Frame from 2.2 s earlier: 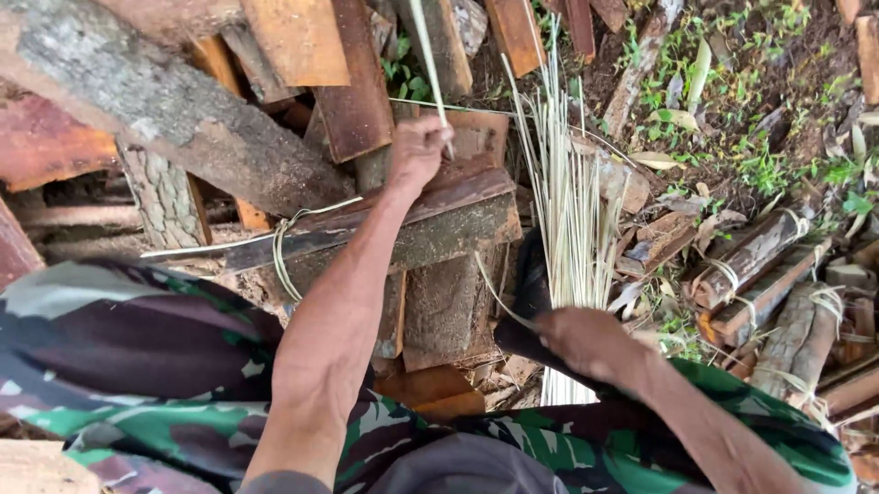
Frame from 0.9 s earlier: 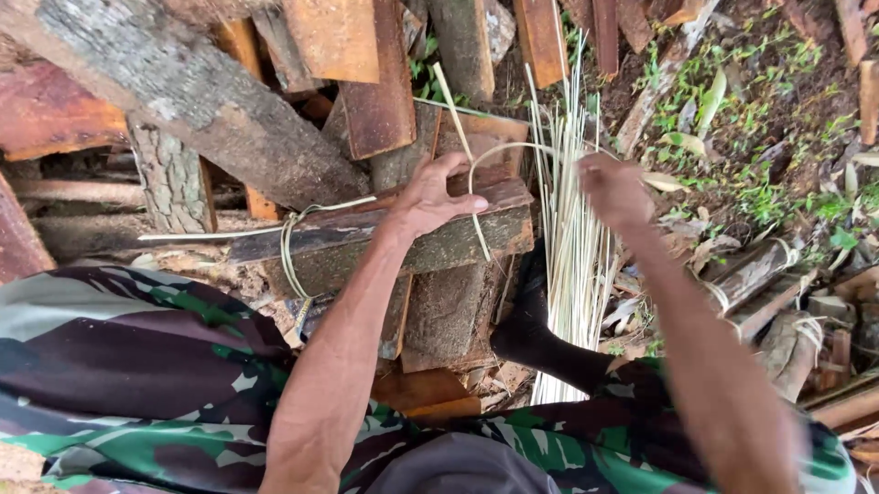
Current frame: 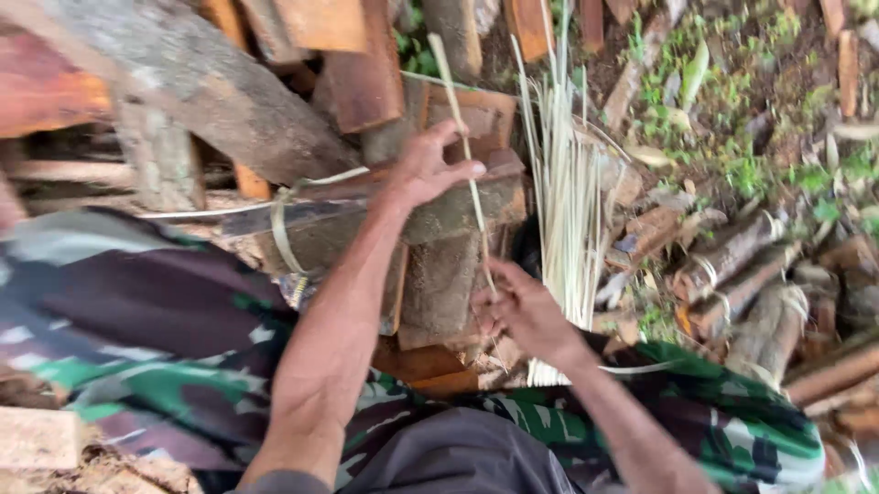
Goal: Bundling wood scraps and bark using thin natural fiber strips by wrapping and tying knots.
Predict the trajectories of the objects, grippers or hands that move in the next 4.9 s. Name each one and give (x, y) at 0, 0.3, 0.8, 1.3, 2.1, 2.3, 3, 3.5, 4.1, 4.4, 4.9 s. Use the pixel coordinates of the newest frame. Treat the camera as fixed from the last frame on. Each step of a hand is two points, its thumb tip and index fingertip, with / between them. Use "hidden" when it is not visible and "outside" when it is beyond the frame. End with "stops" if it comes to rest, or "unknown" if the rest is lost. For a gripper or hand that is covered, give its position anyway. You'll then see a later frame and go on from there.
bundle of dark wood slabs: (378, 217) (381, 228) (366, 222) (366, 222) (366, 222) (366, 222) (344, 225) (351, 231) (371, 217) stops
thin pale fiber strip: (479, 220) (465, 206) (475, 198) (472, 210) (459, 184) (451, 184) (447, 189) (449, 188) (449, 199) (459, 193) (460, 215)
left hand: (484, 176)/(467, 139) (475, 177)/(461, 134) (480, 162)/(470, 160) (451, 114)/(459, 118) (454, 127)/(462, 144) (455, 136)/(453, 147) (461, 179)/(461, 161) (447, 176)/(454, 161) (434, 105)/(450, 111) (440, 102)/(452, 112) (464, 192)/(466, 175)
right hand: (497, 302)/(481, 259) (514, 278)/(483, 244) (507, 218)/(499, 235) (523, 272)/(499, 290) (475, 217)/(451, 227) (443, 163)/(436, 174) (458, 191)/(456, 195) (453, 212)/(437, 200) (448, 210)/(431, 234) (440, 226)/(440, 259) (416, 293)/(427, 286)

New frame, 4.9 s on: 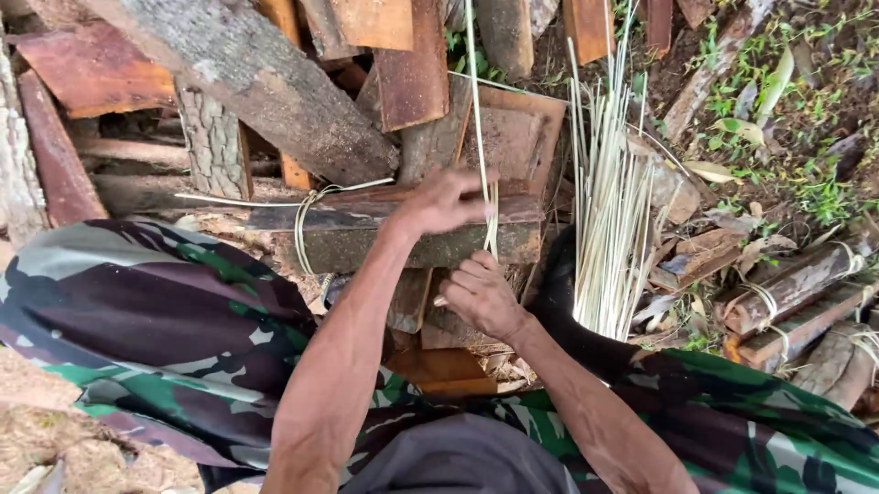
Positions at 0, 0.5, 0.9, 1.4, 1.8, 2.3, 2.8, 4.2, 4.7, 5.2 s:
bundle of dark wood slabs: (398, 229) (383, 232) (377, 224) (375, 227) (378, 228) (379, 229) (382, 225) (383, 229) (381, 219) (366, 230)
thin pale fiber strip: (490, 222) (486, 220) (497, 210) (488, 220) (500, 214) (493, 206) (488, 207) (483, 216) (489, 211) (523, 250)
left hand: (497, 199)/(502, 180) (500, 218)/(503, 209) (488, 215)/(501, 209) (488, 215)/(503, 210) (493, 213)/(504, 207) (495, 214)/(500, 208) (493, 212)/(501, 210) (454, 166)/(474, 158) (491, 200)/(498, 197) (513, 249)/(517, 249)
right hand: (437, 298)/(449, 291) (508, 249)/(489, 260) (515, 349)/(503, 342) (525, 240)/(508, 204) (594, 215)/(582, 216) (550, 156)/(551, 163) (501, 196)/(491, 199) (480, 174)/(487, 188) (550, 225)/(557, 233) (672, 309)/(641, 271)

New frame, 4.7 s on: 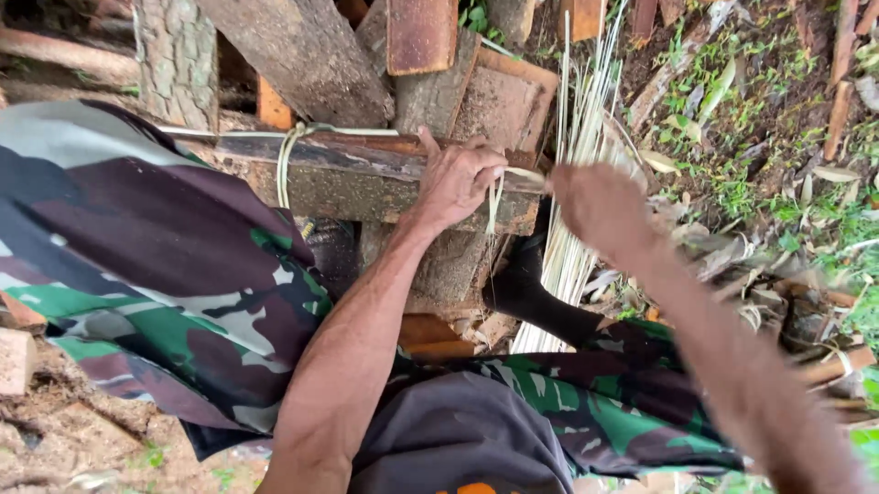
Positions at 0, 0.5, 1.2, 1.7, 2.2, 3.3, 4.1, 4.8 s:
bundle of dark wood slabs: (382, 178) (371, 187) (382, 195) (382, 195) (382, 195) (389, 197) (389, 189) (389, 189)
thin pale fiber strip: (499, 178) (532, 215) (499, 209) (495, 216) (496, 211) (490, 227) (499, 205) (488, 202)
left hand: (498, 169)/(505, 167) (521, 217)/(525, 217) (529, 174)/(531, 178) (538, 166)/(530, 177) (521, 183)/(533, 177) (492, 211)/(530, 214) (472, 246)/(481, 247) (478, 246)/(487, 240)
right hand: (562, 195)/(565, 203) (674, 273)/(648, 239) (575, 204)/(575, 202) (530, 215)/(526, 216) (468, 264)/(466, 262) (358, 350)/(369, 347) (638, 162)/(643, 172) (573, 215)/(564, 204)

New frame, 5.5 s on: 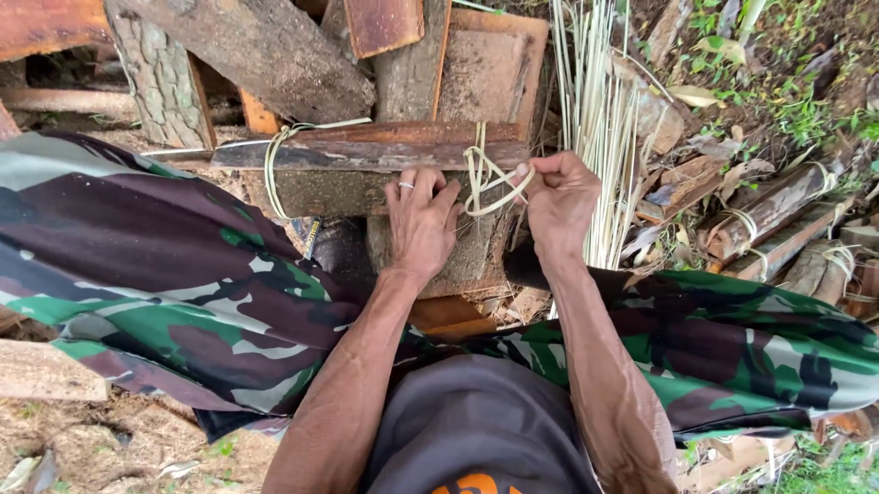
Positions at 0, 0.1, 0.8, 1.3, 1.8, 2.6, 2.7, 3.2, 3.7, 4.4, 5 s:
bundle of dark wood slabs: (374, 169) (371, 168) (372, 165) (368, 173) (369, 168) (373, 179) (370, 178) (404, 167) (435, 170) (607, 172) outside
thin pale fiber strip: (481, 176) (480, 173) (478, 174) (469, 178) (476, 174) (484, 179) (482, 171) (607, 156) stops
left hand: (461, 204)/(460, 190) (463, 209)/(464, 194) (456, 202)/(461, 188) (454, 200)/(459, 183) (443, 211)/(449, 201) (421, 325)/(421, 316) (417, 342)/(414, 333) (426, 253)/(399, 200) (423, 302)/(431, 290) (428, 103)/(446, 69) outside
right hand: (531, 164)/(532, 159) (528, 164)/(530, 160) (544, 173)/(540, 168) (510, 175)/(511, 175) (518, 179)/(506, 172) (482, 140)/(484, 132) (476, 133)/(480, 126) (485, 142)/(507, 103) (458, 160)/(465, 86) (815, 446)/outside outside

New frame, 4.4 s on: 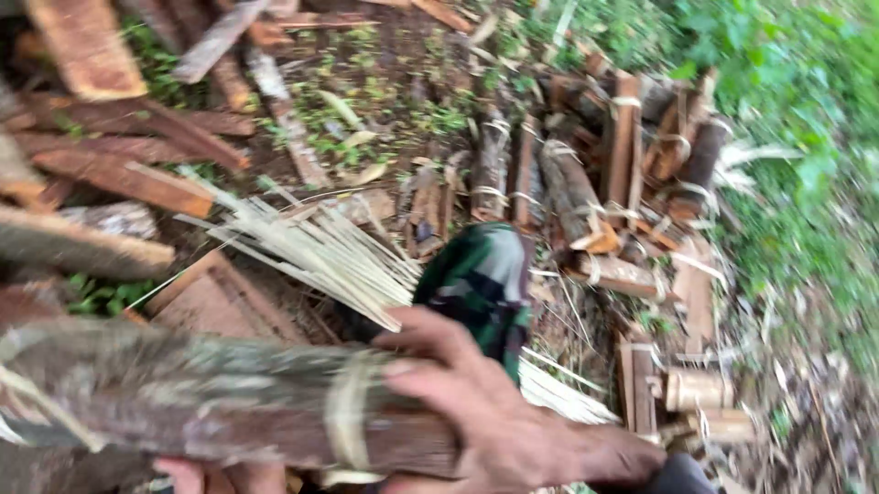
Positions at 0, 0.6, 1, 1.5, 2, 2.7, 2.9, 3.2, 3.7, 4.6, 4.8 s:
bundle of dark wood slabs: (213, 398) (704, 137) (615, 163) (615, 163) hidden hidden hidden hidden hidden hidden hidden
long gray bark slab: outside outside outside outside outside outside outside outside (172, 441) (187, 461) (185, 443)
gray-brown board with orange edge: (171, 395) (171, 395) (171, 395) (171, 395) (181, 423) (70, 461) outside stops
left hand: (164, 403)/(174, 359) (583, 179)/(544, 118) (180, 308)/(155, 299) (234, 426)/(184, 430) (242, 412)/(188, 434) (60, 458)/(57, 477) (70, 468)/(63, 476) outside (131, 466)/(125, 467) (38, 334)/outside (27, 326)/outside
right hand: (373, 485)/(359, 384) (716, 247)/(766, 253) (553, 240)/(580, 221) (297, 229)/(284, 216) (263, 445)/(238, 423) (238, 455)/(218, 421) (209, 425)/(199, 385) (185, 467)/(108, 454) (308, 332)/(314, 304) (232, 375)/(226, 342) (227, 375)/(208, 341)

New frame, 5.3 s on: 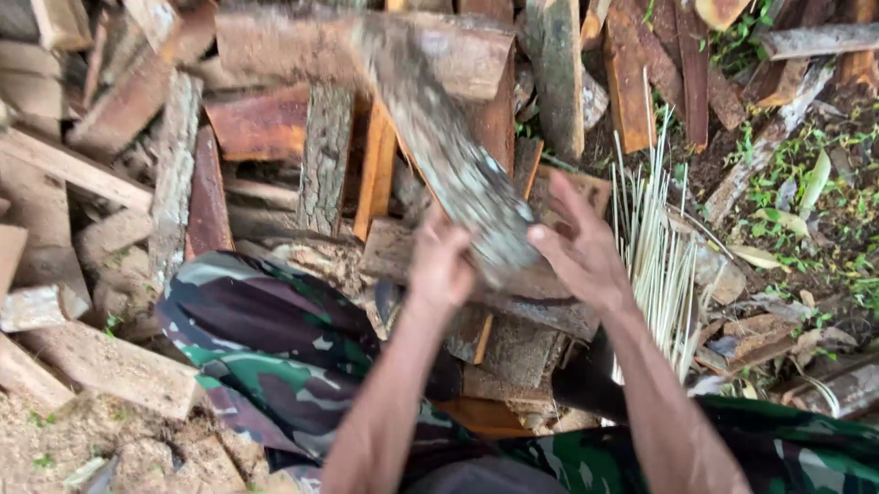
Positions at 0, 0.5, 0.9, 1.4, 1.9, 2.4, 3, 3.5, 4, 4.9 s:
orange plank with bark backing: (442, 151) (458, 239) (484, 275) (487, 271) (493, 259) (485, 284) hidden hidden hidden hidden
pinkish-brown plank with bark backing: (360, 49) (360, 49) (360, 49) (360, 49) (363, 51) (444, 190) (483, 277) (484, 268) (488, 270) (500, 281)
thin pale fiber strip: hidden hidden hidden hidden hidden hidden hidden hidden (639, 326) (674, 192)
left hand: (478, 236)/(460, 191) (550, 333)/(539, 317) (483, 308)/(495, 241) (474, 286)/(495, 253) (480, 280)/(497, 241) (458, 214)/(450, 135) (453, 312)/(470, 257) (469, 308)/(511, 249) (496, 304)/(514, 244) (660, 42)/(669, 40)
right hand: (529, 236)/(550, 175) (515, 312)/(513, 239) (523, 323)/(515, 261) (479, 220)/(486, 172) (464, 129)/(477, 70) (545, 236)/(569, 221) (570, 356)/(584, 307) (616, 348)/(626, 348) (631, 348)/(640, 345) (660, 338)/(663, 321)

